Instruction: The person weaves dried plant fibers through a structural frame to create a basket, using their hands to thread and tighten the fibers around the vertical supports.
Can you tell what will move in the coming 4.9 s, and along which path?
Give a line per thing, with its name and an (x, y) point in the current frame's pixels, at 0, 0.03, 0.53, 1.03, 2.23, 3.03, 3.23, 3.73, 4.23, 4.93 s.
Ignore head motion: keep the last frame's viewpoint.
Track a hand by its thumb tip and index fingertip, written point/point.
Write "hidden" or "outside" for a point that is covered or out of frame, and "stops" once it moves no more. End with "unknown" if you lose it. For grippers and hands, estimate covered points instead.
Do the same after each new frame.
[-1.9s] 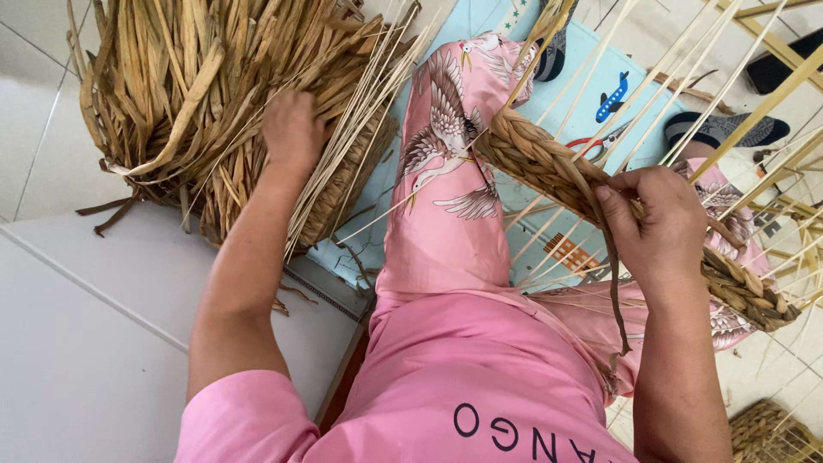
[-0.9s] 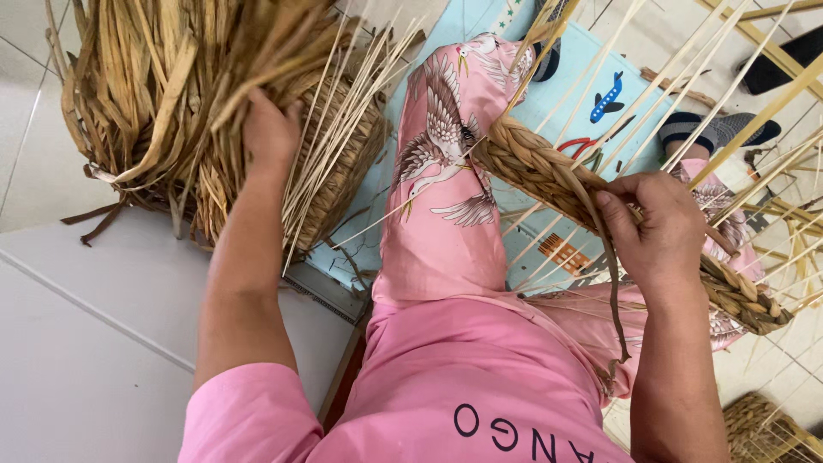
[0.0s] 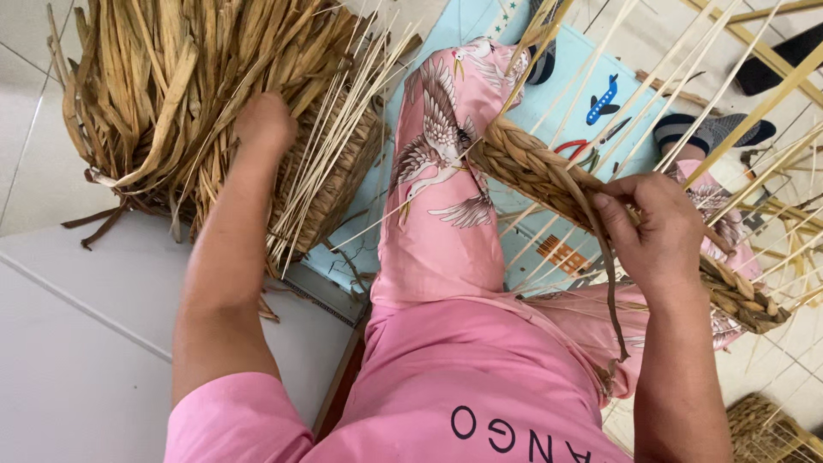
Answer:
partly woven basket frame: (617, 215) (617, 212) (620, 216) (629, 230) (658, 236) (633, 230) (645, 231) (646, 237) (637, 235) (645, 233)
dark brown dried fiber strand: (608, 257) (608, 257) (603, 263) (681, 226) (633, 300) (577, 285) (608, 286) (612, 169) hidden hidden
long brown dried fiber strand: hidden hidden hidden (329, 97) (732, 263) (721, 270) (719, 274) (709, 300) (716, 204) (763, 206)
left hand: (283, 114)/(275, 109) (290, 122)/(280, 119) (283, 137)/(269, 129) (386, 140)/(383, 126) (598, 198)/(594, 195) (546, 164)/(548, 156) (568, 154)/(578, 134) (571, 173)/(570, 165) (575, 169)/(577, 159) (592, 175)/(597, 169)
right hand: (600, 196)/(612, 198) (601, 195)/(613, 197) (592, 202)/(605, 200) (523, 212)/(535, 186) (625, 224)/(640, 204) (554, 167)/(566, 171) (576, 188)/(582, 180) (601, 197)/(607, 201) (632, 179)/(596, 185) (607, 224)/(623, 215)

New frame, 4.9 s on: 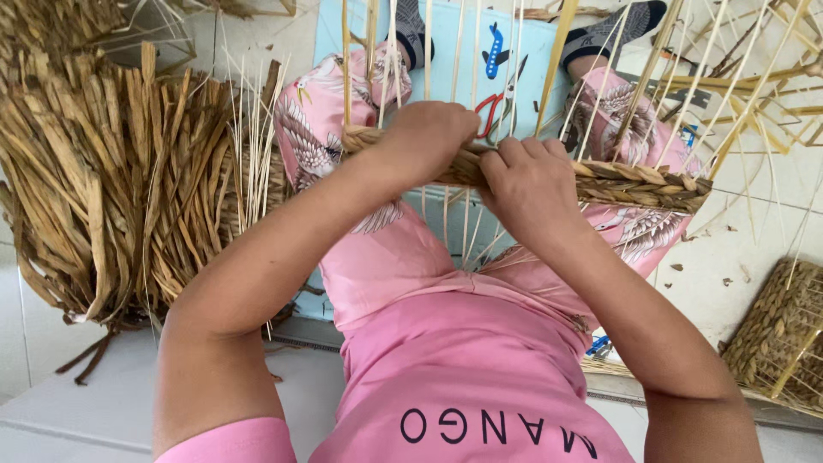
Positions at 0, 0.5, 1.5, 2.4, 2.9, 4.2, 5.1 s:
partly woven basket frame: (527, 174) (524, 178) (523, 172) (525, 182) (522, 183) (501, 166) (488, 176)
long brown dried fiber strand: (616, 104) (647, 91) (532, 210) (633, 249) (630, 245) (547, 206) (552, 217)
left hand: (463, 140)/(466, 133) (460, 150)/(460, 139) (470, 147)/(467, 147) (482, 160)/(485, 148) (485, 152)/(484, 141) (201, 165)/(186, 161) (370, 170)/(374, 170)
right hand: (486, 182)/(492, 168) (489, 144)/(481, 130) (525, 149)/(520, 106) (505, 202)/(518, 172) (501, 151)/(502, 149) (534, 157)/(559, 148) (475, 195)/(478, 200)

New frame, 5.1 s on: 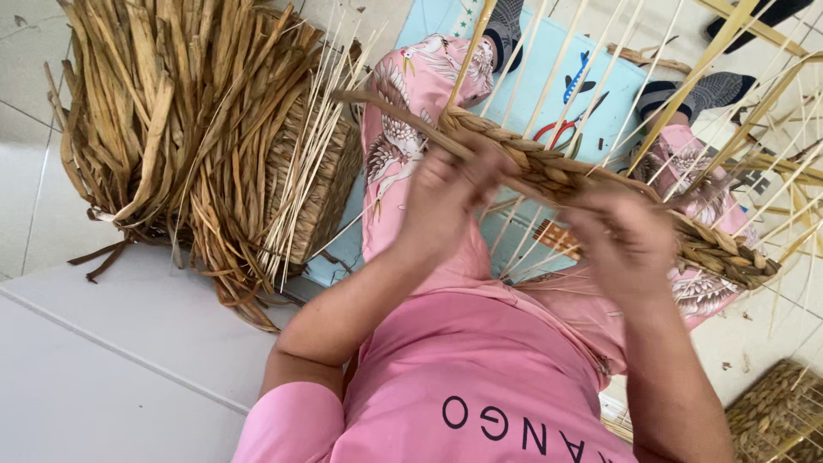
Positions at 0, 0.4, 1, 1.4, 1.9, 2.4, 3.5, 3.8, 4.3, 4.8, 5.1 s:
partly woven basket frame: (604, 195) (604, 195) (644, 200) (652, 205) (633, 206) (650, 204) (638, 205) (644, 207) (636, 204) (620, 207) (621, 207)
long tan dried fiber strand: (444, 141) (632, 181) outside outside outside outside (636, 243) (637, 239) (819, 210) (750, 156) (668, 100)
left hand: (485, 154)/(487, 155) (436, 109)/(438, 96) (629, 187)/(610, 190) (599, 168)/(605, 159) (578, 163)/(578, 153) (593, 179)/(605, 161) (605, 167)/(595, 165) (611, 173)/(617, 159) (608, 180)/(605, 178) (609, 174)/(610, 165) (608, 173)/(615, 159)

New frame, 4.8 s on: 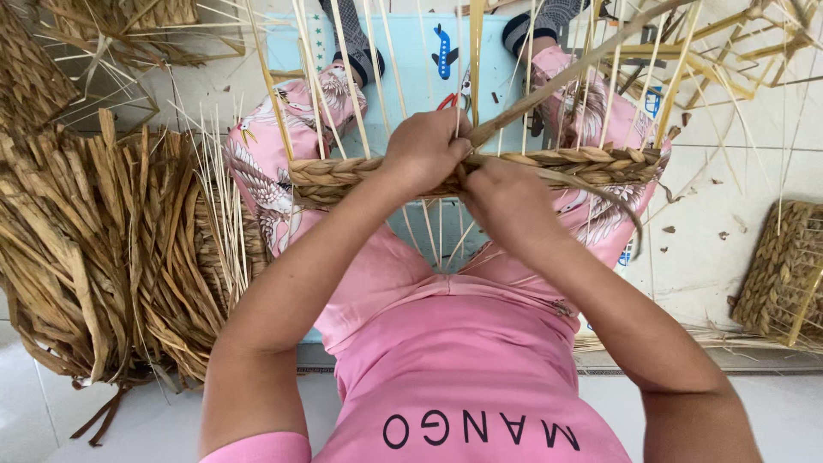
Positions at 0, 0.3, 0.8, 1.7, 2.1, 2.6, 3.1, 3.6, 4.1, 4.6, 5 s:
long tan dried fiber strand: (572, 71) (476, 56) (512, 72) (589, 199) (603, 106) (646, 85) (632, 92) (650, 167) (663, 171) (665, 172) (677, 178)
left hand: (467, 142)/(465, 133) (462, 143)/(462, 129) (461, 148)/(462, 143) (473, 165)/(481, 149) (493, 147)/(489, 138) (498, 140)/(487, 137) (493, 142)/(486, 135) (494, 141)/(495, 137) (497, 136)/(490, 135) (506, 136)/(509, 131) (510, 133)/(506, 127)
right hand: (479, 178)/(485, 170) (487, 105)/(491, 89) (507, 118)/(526, 107) (509, 189)/(519, 168) (544, 149)/(546, 136) (522, 137)/(528, 133) (541, 136)/(540, 126) (562, 156)/(525, 163) (523, 151)/(529, 136) (523, 188)/(537, 164) (538, 135)/(535, 123)

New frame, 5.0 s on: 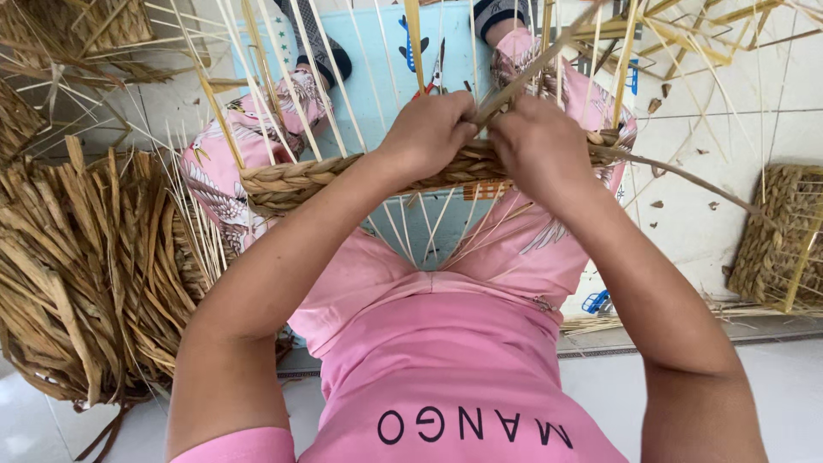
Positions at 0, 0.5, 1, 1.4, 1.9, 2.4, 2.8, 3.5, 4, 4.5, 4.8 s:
partly woven basket frame: (432, 167) (430, 167) (426, 170) (422, 169) (426, 171) (426, 171) (416, 181) stops
long tan dried fiber strand: (637, 159) (586, 242) (596, 239) (606, 246) (657, 106) (581, 71) (621, 108) (676, 121) (720, 132) (660, 147) (688, 79)
left hand: (472, 130)/(468, 124) (475, 132)/(478, 123) (484, 132)/(474, 129) (493, 132)/(499, 128) (494, 135)/(488, 122) (514, 137)/(503, 137) (502, 166)/(496, 170) (500, 153)/(493, 156) (505, 153)/(511, 145) (508, 153)/(506, 143) (513, 149)/(510, 135)
right hand: (497, 129)/(493, 118) (551, 118)/(532, 119) (529, 161)/(540, 155) (540, 154)/(551, 146) (523, 120)/(507, 113) (602, 111)/(634, 53) (566, 175)/(616, 135) (612, 155)/(619, 151) (585, 190)/(599, 186) (528, 142)/(517, 132) (593, 121)/(564, 151)

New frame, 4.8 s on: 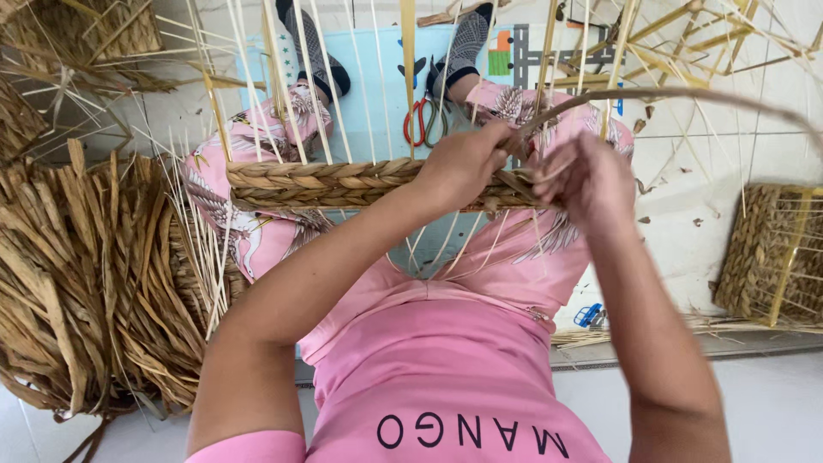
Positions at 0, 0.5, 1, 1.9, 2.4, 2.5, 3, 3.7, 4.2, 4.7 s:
partly woven basket frame: (414, 183) (411, 177) (405, 179) (409, 183) (427, 172) (426, 177) (449, 156) (420, 162) (398, 178) (398, 178)
long tan dried fiber strand: (669, 93) (543, 73) (732, 133) (571, 238) (579, 225) (581, 222) (589, 209) stops
golden dried fiber strand: hidden hidden hidden hidden hidden hidden hidden outside (372, 201) (551, 175)
left hand: (505, 155)/(504, 143) (522, 159)/(512, 158) (526, 150)/(532, 135) (532, 155)/(528, 147) (551, 158)/(549, 159) (544, 158)/(540, 154) (126, 249)/(131, 252) (7, 269)/(19, 263) (307, 196)/(304, 182) (367, 171)/(363, 161)
right hand: (582, 130)/(554, 158) (562, 166)/(552, 154) (564, 194)/(582, 181) (566, 163)/(557, 169) (572, 181)/(589, 183) (568, 174)/(589, 178) (613, 143)/(625, 136) (563, 160)/(563, 153) (439, 194)/(439, 200) (630, 213)/(648, 182)

